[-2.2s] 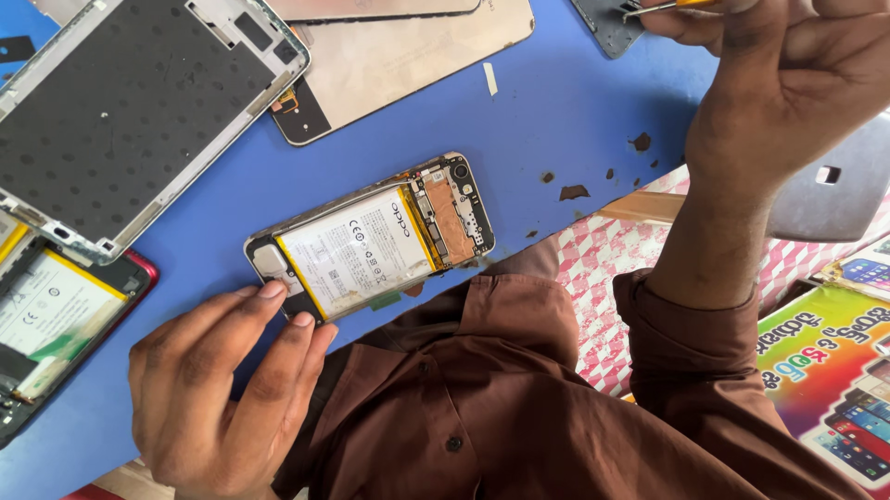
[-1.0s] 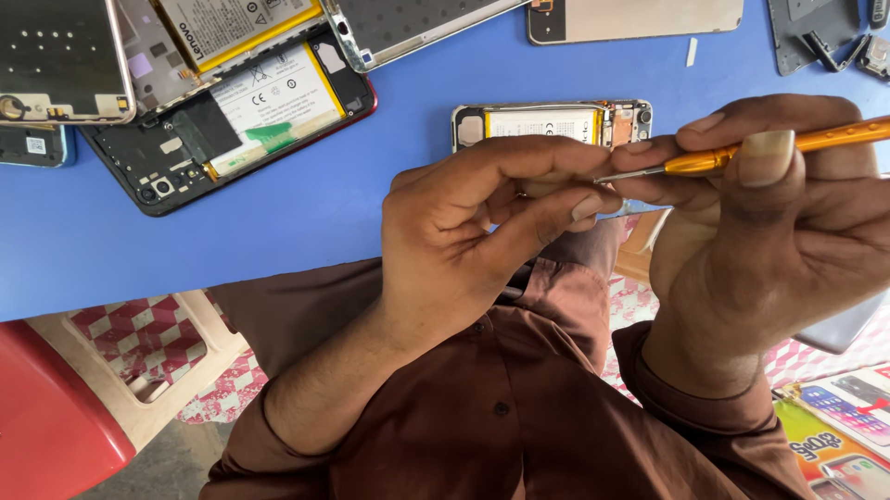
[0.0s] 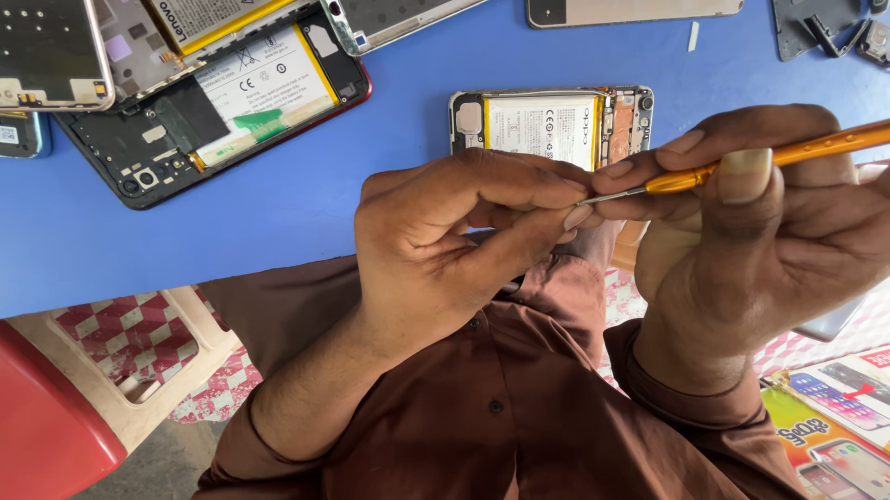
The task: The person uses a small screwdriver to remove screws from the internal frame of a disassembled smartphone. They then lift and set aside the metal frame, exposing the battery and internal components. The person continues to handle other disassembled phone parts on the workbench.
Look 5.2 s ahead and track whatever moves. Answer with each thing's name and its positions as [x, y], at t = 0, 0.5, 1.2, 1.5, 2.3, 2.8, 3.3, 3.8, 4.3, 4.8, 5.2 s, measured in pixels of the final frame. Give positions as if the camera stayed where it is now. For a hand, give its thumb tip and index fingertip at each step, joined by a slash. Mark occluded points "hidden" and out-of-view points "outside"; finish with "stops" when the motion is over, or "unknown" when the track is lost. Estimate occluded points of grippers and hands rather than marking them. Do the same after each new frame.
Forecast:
orange precision screwdriver: [772, 158] [773, 209] [756, 228] [751, 213] [747, 185] [745, 176] [727, 158] [773, 110] [615, 55] [583, 32] [564, 36]
opened Oppo phone: [551, 135] [551, 135] [551, 135] [551, 135] [551, 135] [551, 135] [551, 135] [551, 135] [551, 135] [523, 143] [520, 147]
left hand: [555, 209]/[557, 195] [554, 203]/[555, 193] [571, 200]/[568, 179] [576, 202]/[578, 172] [595, 203]/[584, 181] [600, 204]/[597, 173] [606, 215]/[604, 179] [460, 206]/[426, 161] [436, 204]/[425, 157] [424, 183]/[443, 144] [424, 189]/[442, 144]
right hand: [752, 138]/[681, 161] [746, 194]/[696, 185] [719, 219]/[702, 201] [715, 203]/[816, 179] [729, 175]/[849, 156] [731, 160]/[849, 130] [730, 151]/[823, 86] [786, 100]/[772, 88] [570, 50]/[575, 57] [541, 33]/[526, 42] [524, 41]/[497, 55]

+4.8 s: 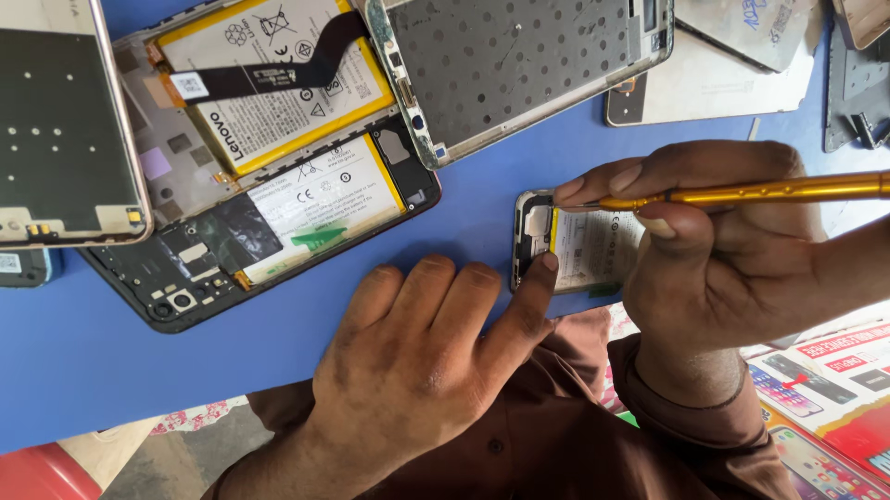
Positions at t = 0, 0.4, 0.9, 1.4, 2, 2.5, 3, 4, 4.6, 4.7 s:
orange precision screwdriver: [744, 194] [720, 195] [690, 191] [684, 212] [633, 254] [606, 279] [628, 246] [608, 256] [610, 275] [632, 258]
opened Oppo phone: [605, 243] [600, 244] [594, 244] [590, 249] [591, 262] [594, 258] [596, 254] [590, 274] stops
left hand: [516, 303]/[539, 262] [513, 306]/[534, 257] [517, 305]/[529, 260] [519, 310]/[530, 258] [523, 320]/[522, 285] [528, 340]/[532, 287] [536, 354]/[539, 305] [540, 365]/[548, 326] [541, 360]/[548, 322] [539, 358]/[546, 318]
right hand: [690, 185]/[658, 180] [664, 186]/[623, 189] [636, 182]/[733, 151] [631, 197]/[608, 209] [611, 217]/[604, 221] [533, 236]/[634, 207] [531, 240]/[669, 210] [538, 254]/[623, 225] [553, 265]/[632, 243] [551, 252]/[685, 223]

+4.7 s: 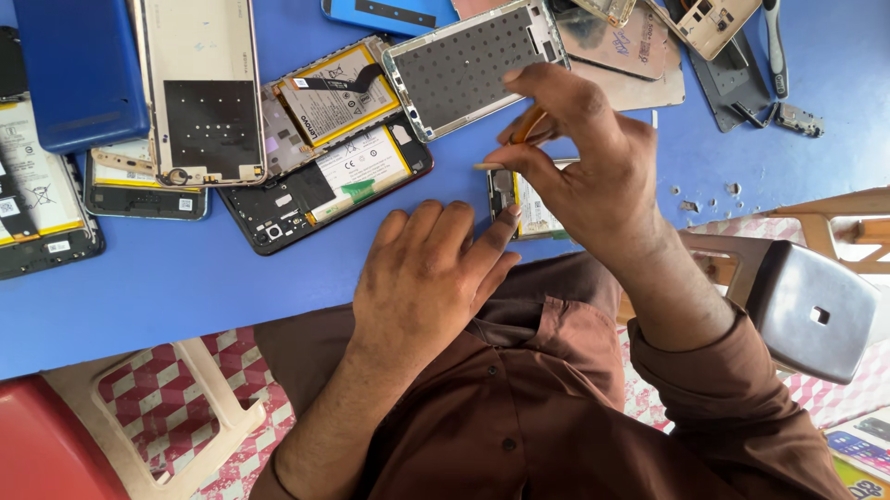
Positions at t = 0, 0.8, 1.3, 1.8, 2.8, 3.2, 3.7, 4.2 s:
orange precision screwdriver: [527, 125] [517, 124] [531, 114] [514, 125] [503, 145] hidden hidden hidden
opened Oppo phone: [542, 207] [534, 193] [535, 193] [536, 197] [547, 189] [533, 204] [518, 197] [524, 195]
left hand: [511, 257]/[506, 213] [510, 251]/[504, 205] [511, 252]/[504, 207] [507, 251]/[501, 206] [508, 254]/[499, 205] [508, 255]/[497, 209] [500, 251]/[489, 194] [494, 249]/[486, 200]
right hand: [494, 151]/[527, 75] [497, 129]/[514, 78] [506, 120]/[530, 67] [507, 118]/[503, 76] [536, 152]/[521, 132] [583, 136]/[568, 122] [564, 135]/[568, 124] [576, 172]/[562, 151]

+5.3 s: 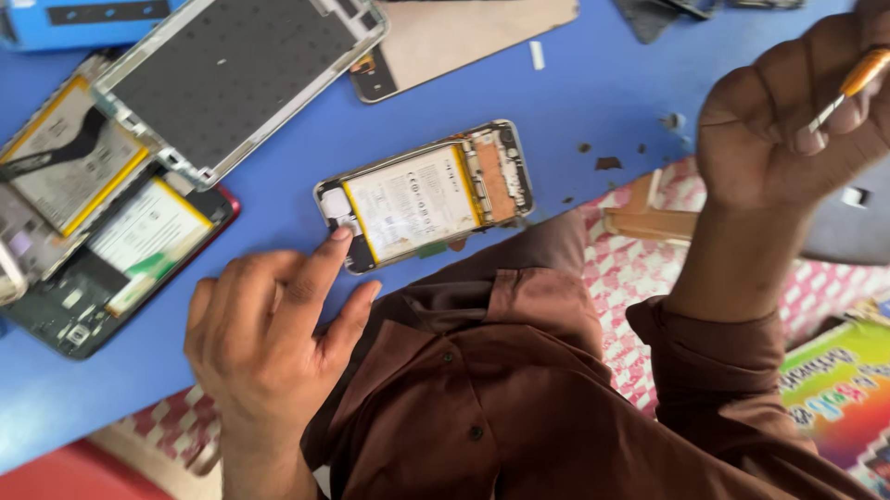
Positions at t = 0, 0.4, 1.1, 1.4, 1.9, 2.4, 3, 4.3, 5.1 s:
orange precision screwdriver: [862, 76] [754, 119] [642, 64] [638, 109] [652, 111] [618, 139] [606, 188] outside outside
opened Oppo phone: [423, 197] [439, 210] [467, 210] [485, 218] [491, 194] [470, 202] [493, 215] [449, 141] [451, 122]
left hand: [379, 279]/[339, 232] [398, 278]/[318, 186] [417, 288]/[317, 179] [414, 277]/[364, 226] [398, 226]/[361, 182] [397, 239]/[397, 235] [388, 259]/[376, 269] [426, 197]/[374, 119] [428, 183]/[369, 101]
right hand: outside/[864, 76] [776, 94]/[767, 148] [650, 133]/[645, 131] [590, 165]/[593, 128] [550, 178]/[596, 151] [518, 194]/[556, 181] [521, 211]/[547, 213] outside [809, 30]/outside

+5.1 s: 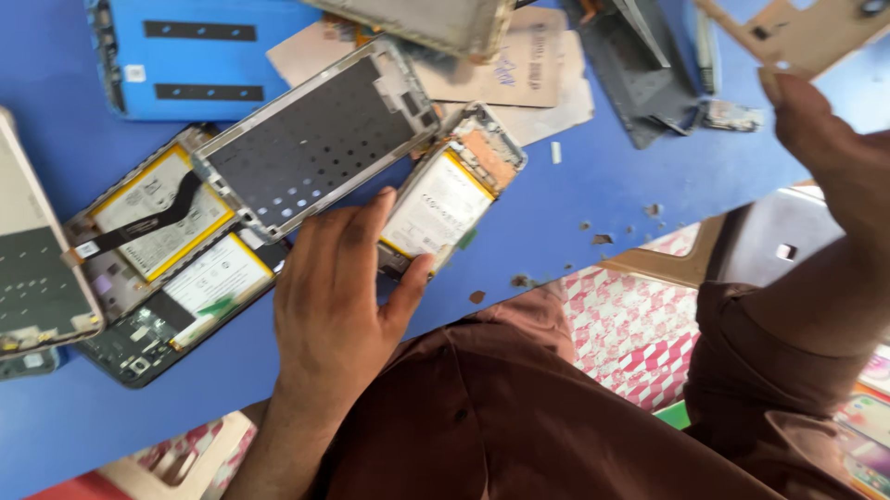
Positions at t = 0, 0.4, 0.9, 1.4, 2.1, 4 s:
orange precision screwdriver: [783, 62] [824, 76] [841, 65] [752, 90] [640, 82] [749, 121]
gold phone midframe with cutouts: [807, 28] [746, 35] [725, 32] [672, 19] [577, 54] [609, 57]
left hand: [430, 255]/[383, 191] [428, 262]/[383, 199] [429, 267]/[383, 202] [440, 285]/[379, 218] [427, 318]/[342, 254] unknown
right hand: [747, 126]/[772, 88] [753, 99]/[834, 42] [719, 97]/[827, 30] [638, 88]/[695, 41] [567, 98]/[582, 85] [736, 57]/[749, 31]

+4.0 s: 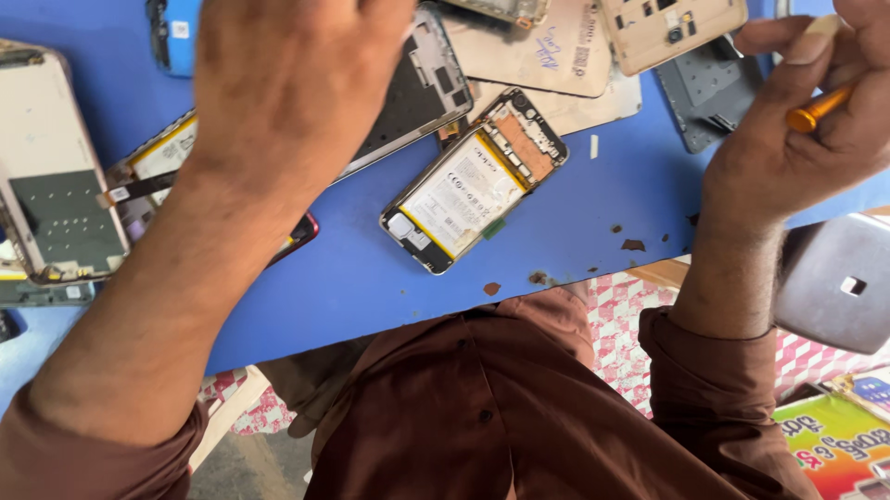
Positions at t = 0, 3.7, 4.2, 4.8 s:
orange precision screwdriver: [826, 106] hidden [851, 114] [620, 28]
rose-gold back cover with black patch: [49, 164] [75, 253] [71, 233] [92, 220]
gold-edged phone with grey metal back: [501, 8] [501, 8] [501, 8] outside

